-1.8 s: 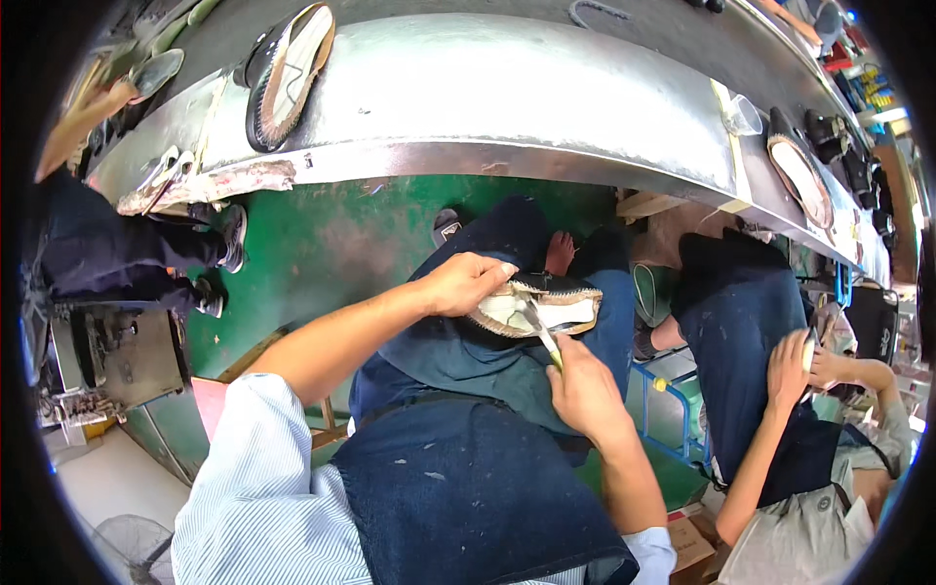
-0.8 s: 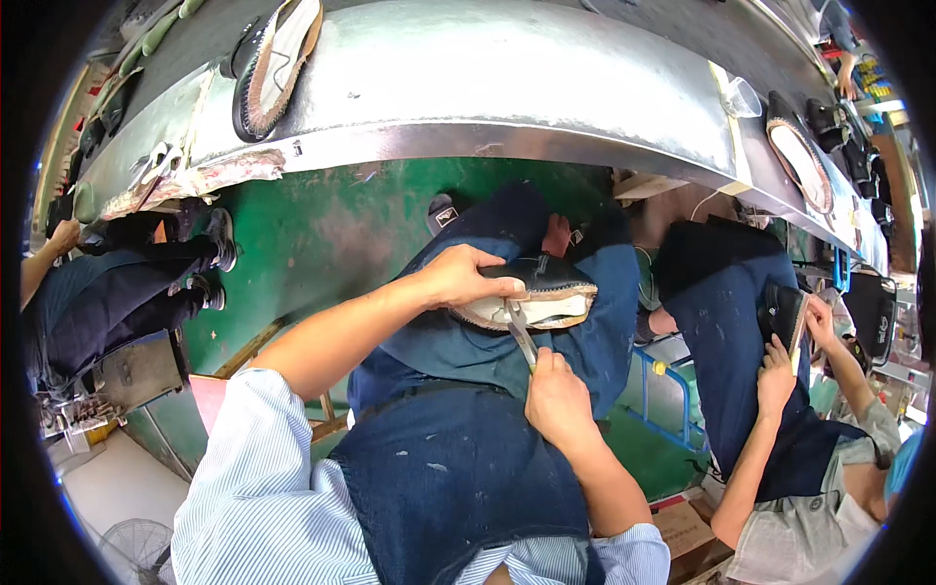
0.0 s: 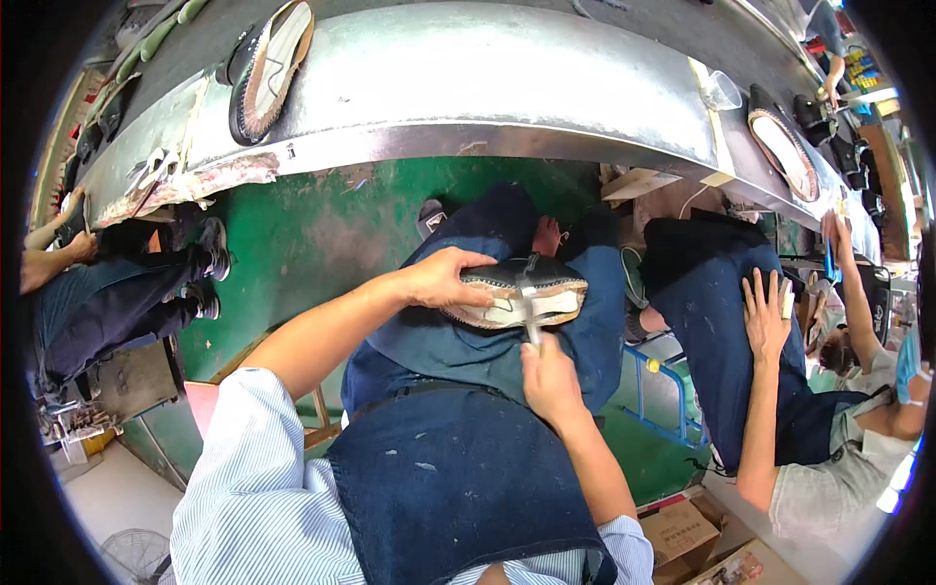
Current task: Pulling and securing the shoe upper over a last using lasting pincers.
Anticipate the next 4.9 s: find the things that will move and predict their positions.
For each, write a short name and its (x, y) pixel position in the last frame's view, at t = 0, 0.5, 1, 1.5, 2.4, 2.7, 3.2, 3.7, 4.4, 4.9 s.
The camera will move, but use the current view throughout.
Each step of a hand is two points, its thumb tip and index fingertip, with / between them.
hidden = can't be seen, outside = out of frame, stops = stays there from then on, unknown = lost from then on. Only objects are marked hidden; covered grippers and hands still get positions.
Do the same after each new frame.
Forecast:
lasting pincers with yellow handles: (531, 317) (609, 377) (582, 377) (563, 347) (578, 353) (576, 337) (584, 319) (614, 317) (592, 287) (555, 359)
black ankle boot on a last: (518, 294) (563, 281) (554, 315) (558, 315) (570, 313) (557, 311) (563, 303) stops
left hand: (486, 306)/(491, 264) (554, 318)/(571, 242) (530, 320)/(538, 295) (537, 305)/(539, 295) (542, 332)/(537, 323) (540, 287)/(546, 276) (557, 297)/(551, 253) (552, 296)/(572, 267) (556, 301)/(549, 258) (559, 303)/(550, 266)
right hand: (527, 346)/(534, 342) (590, 395)/(589, 382) (567, 410)/(563, 398) (555, 379)/(551, 377) (586, 386)/(595, 359) (585, 370)/(594, 363) (594, 352)/(604, 331) (607, 332)/(593, 338) (589, 311)/(588, 322) (575, 388)/(585, 354)

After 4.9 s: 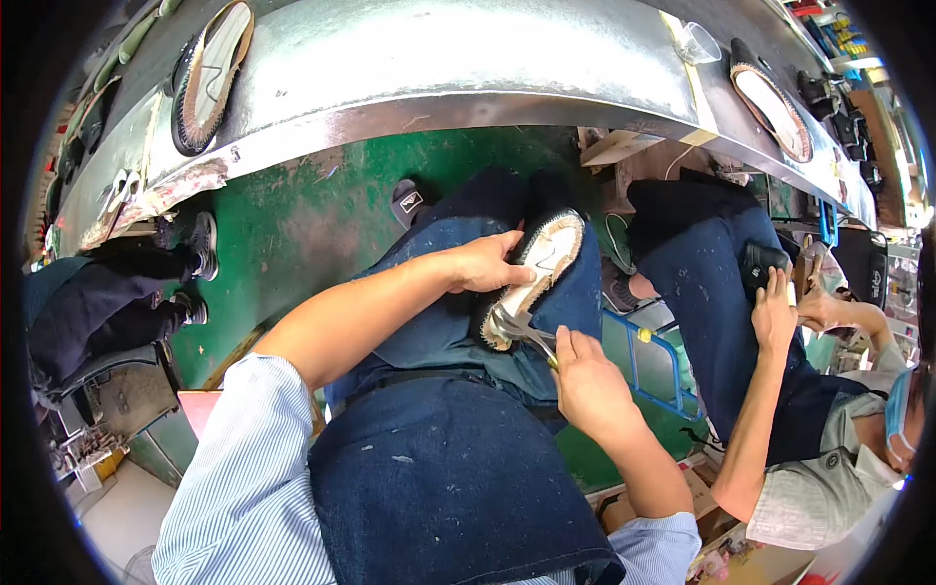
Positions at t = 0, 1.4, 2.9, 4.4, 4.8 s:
lasting pincers with yellow handles: (532, 338) (570, 305) (574, 310) (579, 307) (581, 311)
black ankle boot on a last: (532, 278) (530, 277) outside outside outside
black ankle boot on a last: (209, 78) (209, 78) (209, 78) (509, 281) (517, 293)
left hand: (534, 277)/(525, 239) (503, 329)/(498, 254) outside (450, 328)/(453, 238) (477, 203)/(499, 165)
right hand: (555, 368)/(564, 331) (559, 334)/(560, 332) (590, 316)/(554, 321) (588, 317)/(555, 319) (575, 325)/(559, 329)

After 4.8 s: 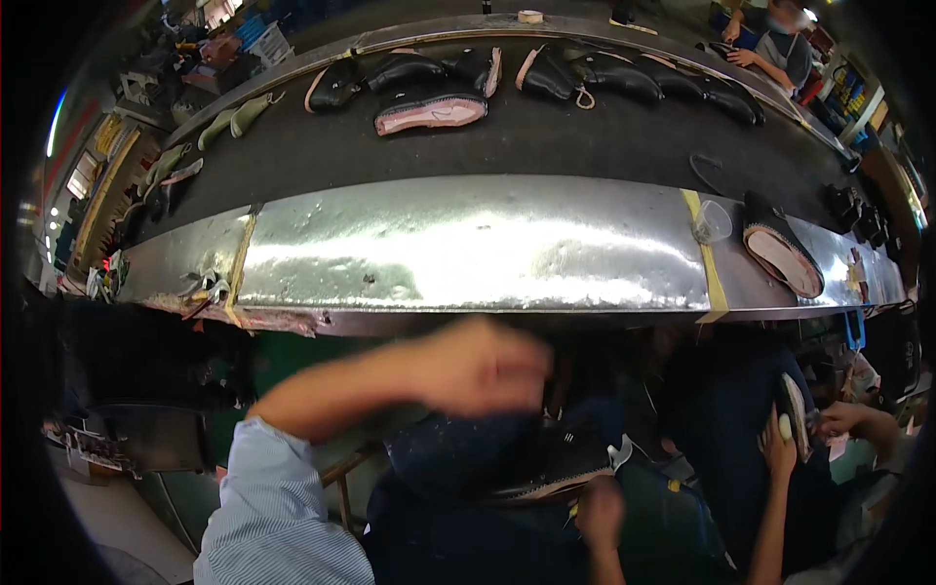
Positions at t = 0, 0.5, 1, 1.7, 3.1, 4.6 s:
lasting pincers with yellow handles: (608, 471) (587, 464) (588, 464) (601, 483) (533, 463) (606, 471)
black ankle boot on a last: (430, 110) (439, 124) (455, 125) (455, 125) (455, 125) hidden
black ankle boot on a last: (553, 468) (553, 468) (553, 468) (527, 462) (486, 459) (552, 461)
left hand: (521, 400)/(541, 368) (460, 121)/(452, 96) (508, 291)/(514, 255) (541, 445)/(567, 388) (497, 432)/(514, 396) (523, 488)/(541, 438)
right hand: (601, 484)/(587, 486) (573, 476)/(565, 475) (576, 474)/(563, 476) (582, 501)/(579, 486) (525, 494)/(531, 475) (575, 496)/(580, 483)

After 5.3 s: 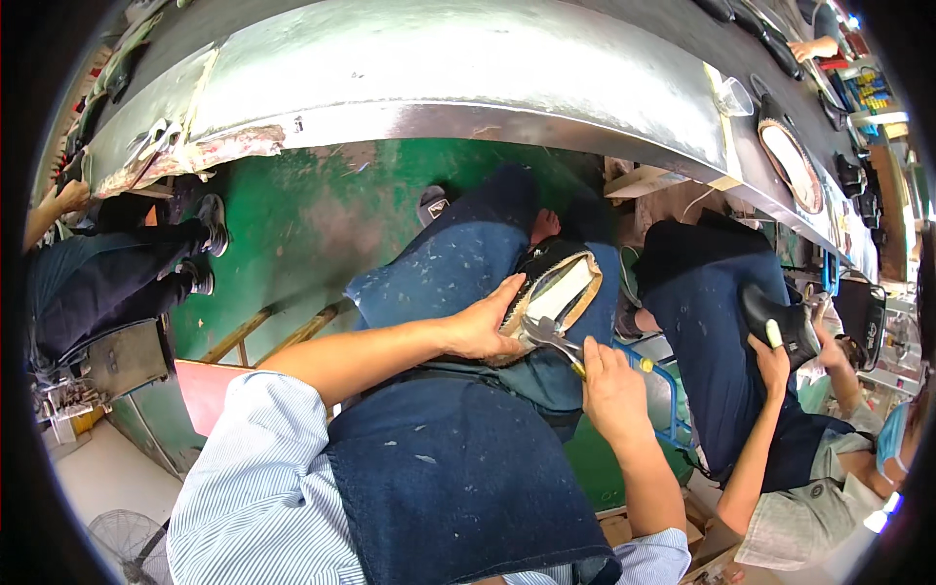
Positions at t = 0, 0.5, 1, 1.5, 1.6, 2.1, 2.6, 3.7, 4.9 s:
lasting pincers with yellow handles: (565, 345) (579, 403) (578, 402) (596, 388) (584, 388) (562, 353) (582, 359) (589, 329) (552, 354)
black ankle boot on a last: (547, 300) (543, 317) (515, 338) (541, 319) (545, 313) (551, 304) (556, 300) (570, 293) (543, 313)
left hand: (520, 345)/(519, 271) (469, 346)/(542, 292) (483, 367)/(516, 313) (529, 281)/(541, 304) (539, 316)/(521, 290) (525, 350)/(514, 282) (525, 355)/(520, 288) (553, 344)/(531, 277) (542, 295)/(532, 272)
right hand: (591, 375)/(591, 344) (579, 433)/(581, 406) (585, 450)/(579, 434) (583, 422)/(576, 408) (573, 424)/(571, 406) (583, 384)/(591, 349) (584, 396)/(589, 363) (608, 368)/(617, 373) (537, 381)/(545, 379)

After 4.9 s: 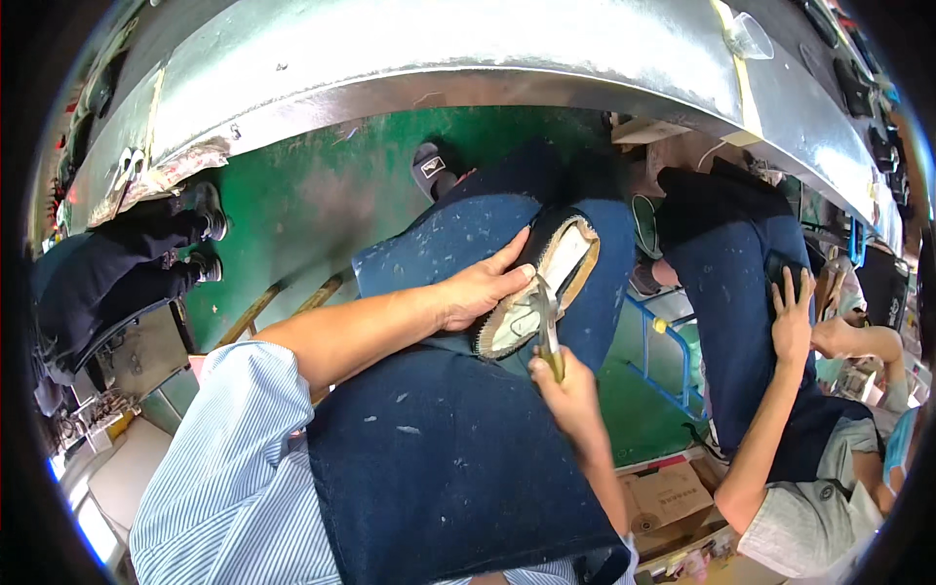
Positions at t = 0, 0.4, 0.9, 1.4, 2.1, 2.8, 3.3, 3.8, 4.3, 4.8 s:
lasting pincers with yellow handles: (548, 329) (590, 306) (598, 299) (587, 255) (542, 333) (538, 345) (566, 329) (577, 323) (593, 342) (581, 337)
left hand: (534, 267)/(526, 238) (539, 276)/(528, 232) (529, 283)/(563, 247) (522, 276)/(512, 223) (534, 280)/(520, 225) (524, 297)/(512, 238) (515, 303)/(500, 263) (499, 320)/(495, 245) (580, 207)/(562, 222) (532, 253)/(539, 236)
right hand: (531, 360)/(543, 354) (596, 347)/(613, 310) (602, 329)/(590, 327) (592, 280)/(591, 294) (569, 370)/(579, 330) (560, 377)/(568, 347) (562, 365)/(562, 368) (572, 350)/(562, 349) (567, 374)/(570, 361) (581, 377)/(598, 338)

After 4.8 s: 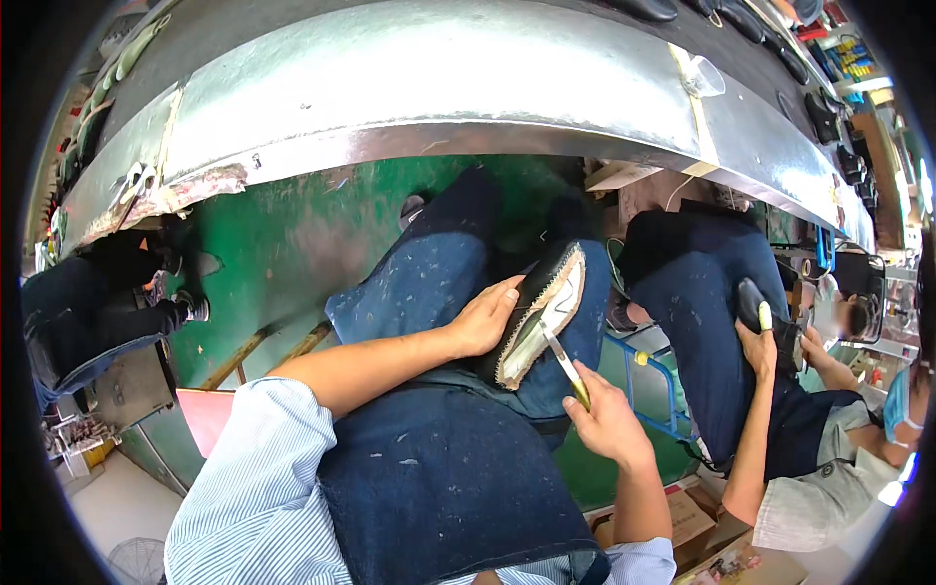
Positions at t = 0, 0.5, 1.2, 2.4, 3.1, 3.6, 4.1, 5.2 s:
lasting pincers with yellow handles: (565, 363) (551, 350) (566, 332) (559, 326) (552, 341) (574, 373) (708, 243) (730, 36)
black ankle boot on a last: (537, 314) (529, 305) (548, 298) (544, 303) (540, 306) (525, 289) outside outside
left hand: (515, 289)/(520, 276) (525, 311)/(515, 269) (534, 317)/(554, 269) (540, 320)/(516, 262) (506, 358)/(510, 277) (557, 269)/(546, 248) outside outside
right hand: (568, 399)/(581, 364) (545, 373)/(553, 367) (550, 356)/(545, 352) (562, 343)/(570, 334) (544, 367)/(555, 361) (573, 383)/(553, 383) (684, 273)/(684, 255) (723, 30)/(719, 33)

